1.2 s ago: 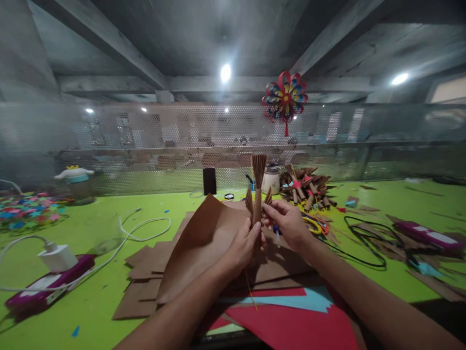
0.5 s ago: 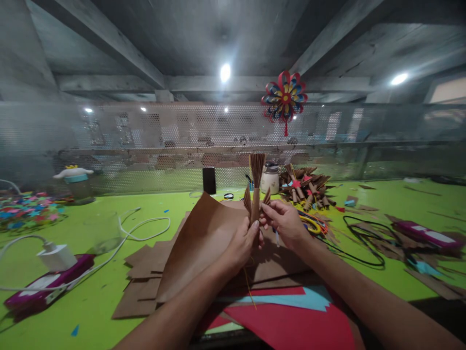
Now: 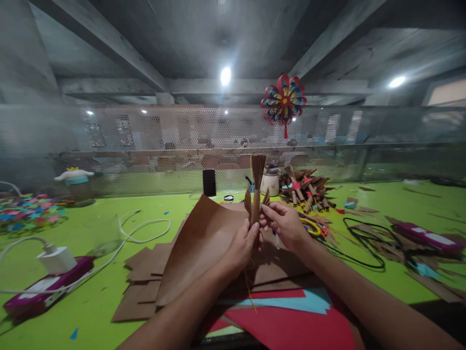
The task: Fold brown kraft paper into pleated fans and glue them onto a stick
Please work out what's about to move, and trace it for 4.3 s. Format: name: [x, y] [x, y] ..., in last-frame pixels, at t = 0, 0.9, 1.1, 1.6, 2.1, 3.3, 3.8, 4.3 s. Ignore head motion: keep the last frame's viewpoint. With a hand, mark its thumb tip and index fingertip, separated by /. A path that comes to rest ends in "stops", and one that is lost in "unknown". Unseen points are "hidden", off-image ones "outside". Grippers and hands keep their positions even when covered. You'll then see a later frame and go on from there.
pleated brown paper fans on a stick: [256, 200] [242, 198] [234, 197] [234, 195] [228, 203] hidden [122, 262] [83, 293]
stack of large brown kraft paper sheets: [232, 249] [232, 249] [232, 249] [232, 249] [232, 249] [232, 249] [238, 265] [226, 252]
left hand: [261, 224]/[263, 228] [251, 215]/[252, 220] [245, 213]/[247, 217] [242, 211]/[245, 216] [238, 213]/[238, 220] unknown
right hand: [264, 208]/[264, 213] [266, 206]/[260, 210] [259, 217]/[257, 225] [254, 230]/[257, 241] [255, 231]/[259, 242] [241, 295]/[231, 265] [234, 298]/[217, 284] [236, 258]/[232, 261]

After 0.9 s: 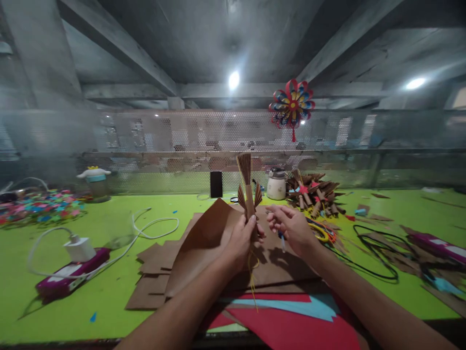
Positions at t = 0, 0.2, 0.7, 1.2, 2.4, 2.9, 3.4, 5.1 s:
pleated brown paper fans on a stick: [249, 198] [242, 197] [242, 195] [235, 203] hidden [137, 254] [107, 277] [107, 277]
stack of large brown kraft paper sheets: [244, 251] [244, 251] [244, 251] [244, 251] [244, 251] [244, 262] [233, 249] [224, 244]
left hand: [257, 216]/[259, 221] [251, 214]/[253, 218] [249, 212]/[251, 217] [244, 214]/[244, 220] unknown
right hand: [273, 208]/[267, 211] [265, 219]/[263, 226] [260, 231]/[263, 242] [261, 232]/[265, 243] [246, 293]/[236, 264] [239, 296]/[223, 281] [242, 257]/[238, 260] [239, 251]/[242, 256]

